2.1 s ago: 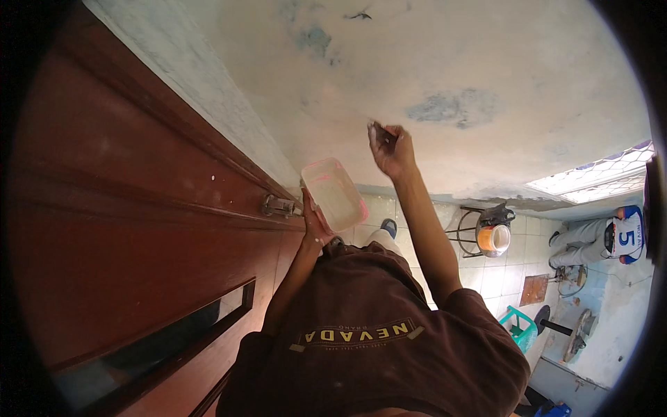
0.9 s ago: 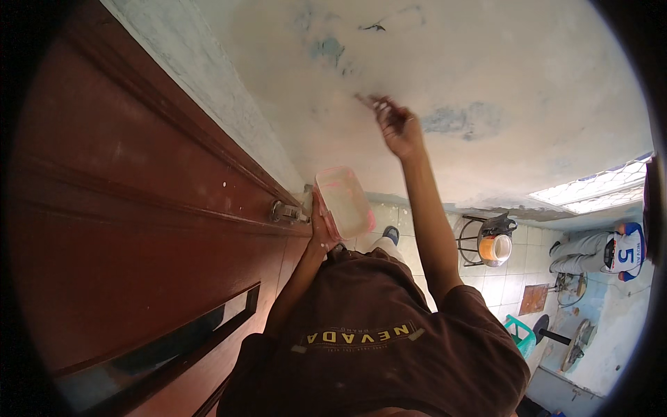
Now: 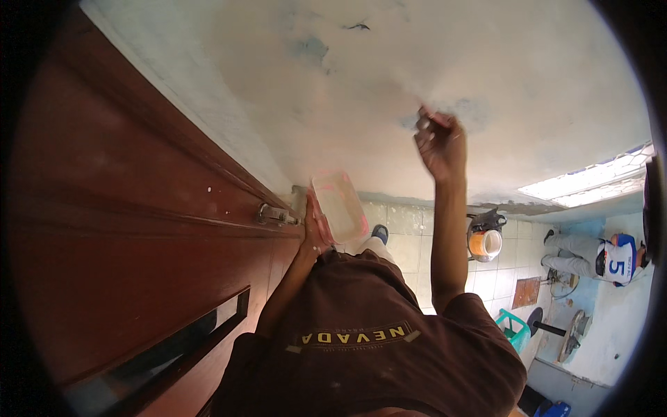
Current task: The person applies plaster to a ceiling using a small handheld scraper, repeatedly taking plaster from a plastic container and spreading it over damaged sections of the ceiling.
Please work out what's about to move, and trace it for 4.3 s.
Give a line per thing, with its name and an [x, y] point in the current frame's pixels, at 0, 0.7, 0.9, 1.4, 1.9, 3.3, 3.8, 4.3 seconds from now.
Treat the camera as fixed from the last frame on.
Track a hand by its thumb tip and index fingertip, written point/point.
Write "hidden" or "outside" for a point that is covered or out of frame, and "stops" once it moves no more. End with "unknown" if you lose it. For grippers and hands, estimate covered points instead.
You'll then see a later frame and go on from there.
pink plastic plaster container: [339, 208] [335, 208] [339, 210] [336, 208] [330, 212] [324, 219] [318, 230] [324, 219]
red plastic scraper: [429, 113] [387, 123] [364, 129] [357, 137] [446, 88] [356, 100] [292, 168] [383, 111]
left hand: [310, 192]/[337, 184] [304, 194]/[334, 184] [310, 192]/[340, 183] [308, 192]/[336, 185] [301, 197]/[332, 187] [295, 219]/[312, 202] [291, 235]/[307, 217] [297, 218]/[313, 202]
right hand: [440, 115]/[429, 108] [400, 122]/[389, 116] [372, 123]/[361, 120] [367, 133]/[358, 132] [459, 112]/[458, 97] [382, 113]/[364, 98] [298, 165]/[289, 166] [406, 130]/[393, 113]

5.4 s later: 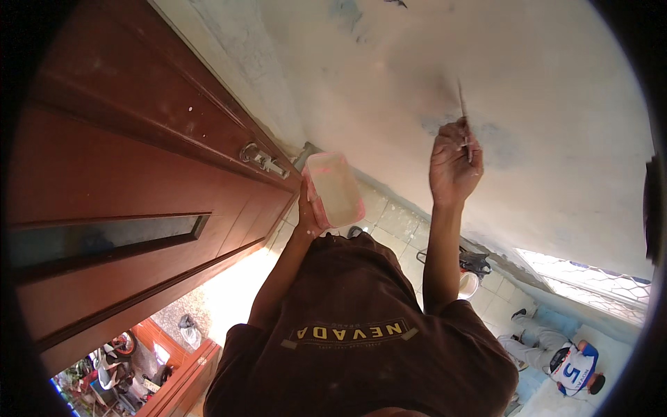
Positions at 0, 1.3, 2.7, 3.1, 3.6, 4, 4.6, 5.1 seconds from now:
pink plastic plaster container: [333, 191] [353, 186] [301, 211] [300, 201] [301, 197] [305, 194] [315, 191] [306, 198]
red plastic scraper: [463, 115] [403, 195] [339, 127] [390, 122] [365, 104] [349, 124] [411, 120] [359, 109]
left hand: [305, 172]/[334, 163] [323, 166]/[355, 157] [266, 198]/[292, 184] [275, 172]/[308, 169] [279, 167]/[309, 167] [281, 166]/[311, 163] [288, 165]/[321, 160] [275, 175]/[305, 168]
right hand: [477, 140]/[467, 119] [412, 200]/[412, 194] [347, 127]/[339, 122] [402, 130]/[391, 110] [377, 113]/[373, 106] [363, 129]/[357, 126] [420, 127]/[411, 120] [370, 117]/[366, 110]

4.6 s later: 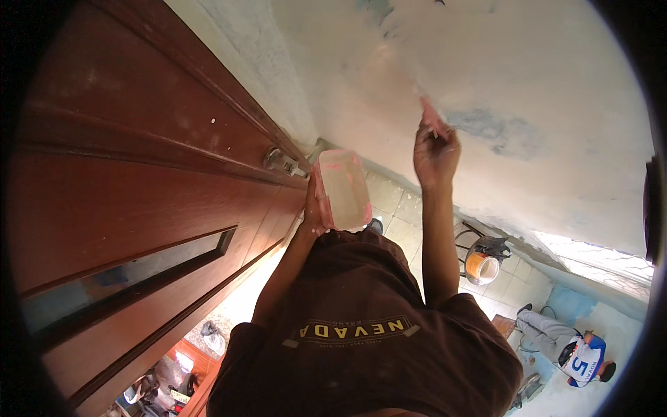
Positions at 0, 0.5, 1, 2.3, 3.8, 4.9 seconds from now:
pink plastic plaster container: [343, 190] [334, 197] [333, 196] [411, 195] [348, 216] [327, 213]
red plastic scraper: [431, 115] [374, 104] [376, 132] [449, 200] [355, 133] [362, 114]
left hand: [314, 167]/[345, 159] [301, 177]/[330, 168] [302, 178]/[330, 168] [386, 184]/[412, 169] [315, 206]/[343, 194] [298, 190]/[332, 185]
right hand: [440, 121]/[431, 114] [386, 111]/[381, 105] [384, 133]/[379, 130] [453, 208]/[455, 203] [368, 137]/[361, 132] [368, 113]/[364, 106]

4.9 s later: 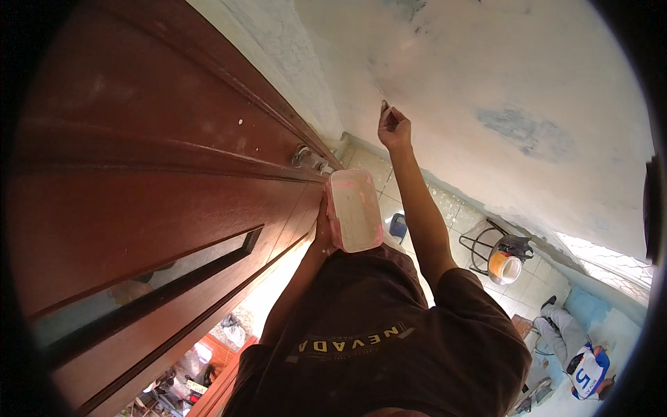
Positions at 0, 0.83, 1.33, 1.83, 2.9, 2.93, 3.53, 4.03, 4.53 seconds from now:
pink plastic plaster container: [354, 211] [360, 210] [378, 200] [371, 204] [375, 201] [370, 201] [363, 200] [379, 203] [349, 209]
red plastic scraper: [387, 109] [389, 129] [443, 108] [415, 116] [483, 115] [460, 117] [418, 117] [502, 115] [387, 119]
left hand: [325, 188]/[359, 183] [328, 192]/[356, 183] [348, 179]/[380, 173] [341, 182]/[372, 175] [344, 181]/[374, 174] [339, 183]/[369, 175] [333, 180]/[363, 174] [353, 178]/[385, 175] [319, 185]/[347, 180]
right hand: [393, 108]/[388, 102] [395, 134]/[392, 125] [453, 118]/[449, 110] [423, 126]/[420, 120] [487, 132]/[484, 117] [472, 132]/[469, 120] [426, 122]/[421, 115] [509, 139]/[503, 116] [389, 124]/[387, 121]

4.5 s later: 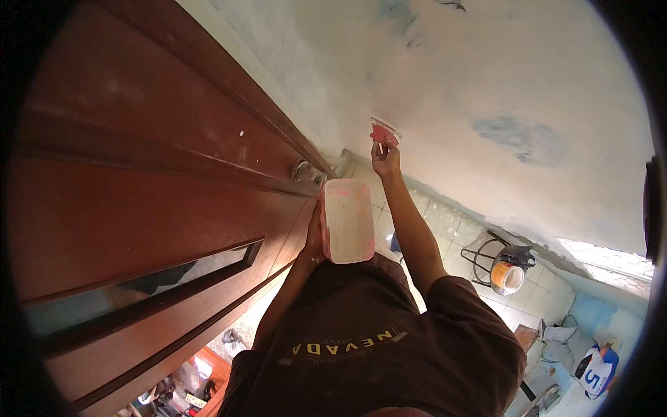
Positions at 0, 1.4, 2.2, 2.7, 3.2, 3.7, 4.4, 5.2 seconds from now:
pink plastic plaster container: [347, 221] [366, 213] [351, 220] [386, 213] [348, 220] [387, 212] [372, 218] [355, 224]
red plastic scraper: [385, 133] [416, 101] [392, 137] [481, 120] [386, 133] [469, 116] [402, 137] [376, 145]
left hand: [318, 198]/[345, 193] [335, 193]/[362, 187] [320, 197]/[348, 192] [358, 187]/[390, 184] [315, 196]/[343, 188] [360, 190]/[391, 185] unknown
right hand: [386, 138]/[385, 136] [429, 111]/[423, 101] [398, 143]/[393, 137] [488, 145]/[482, 122] [391, 138]/[389, 135] [480, 140]/[475, 124] [409, 140]/[406, 136] [386, 146]/[383, 142]

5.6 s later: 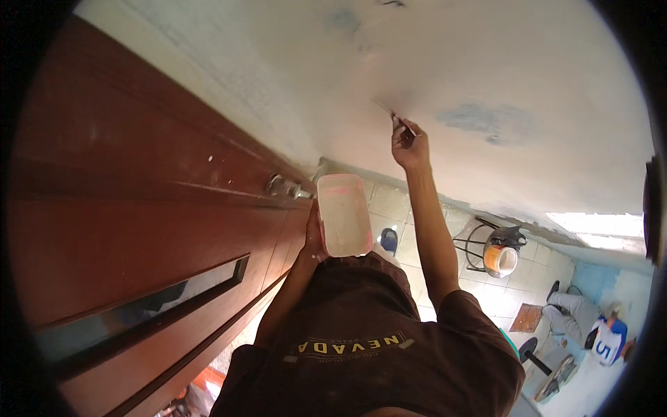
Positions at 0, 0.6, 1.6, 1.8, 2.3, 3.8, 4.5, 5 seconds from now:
pink plastic plaster container: [344, 215] [364, 211] [384, 210] [379, 209] [396, 209] [400, 233] [405, 231] [409, 220]
red plastic scraper: [394, 115] [419, 127] [552, 94] [477, 120] [587, 107] [438, 185] [501, 154] [479, 189]
left hand: [317, 200]/[345, 194] [338, 197]/[366, 190] [361, 192]/[389, 188] [353, 193]/[381, 188] [372, 202]/[398, 195] [373, 228]/[394, 214] [377, 225]/[400, 211] [376, 213]/[401, 195]
right hand: [408, 121]/[400, 115] [433, 131]/[417, 114] [556, 131]/[550, 102] [498, 142]/[482, 120] [599, 146]/[600, 118] [448, 191]/[442, 189] [511, 161]/[501, 149] [494, 198]/[488, 194]

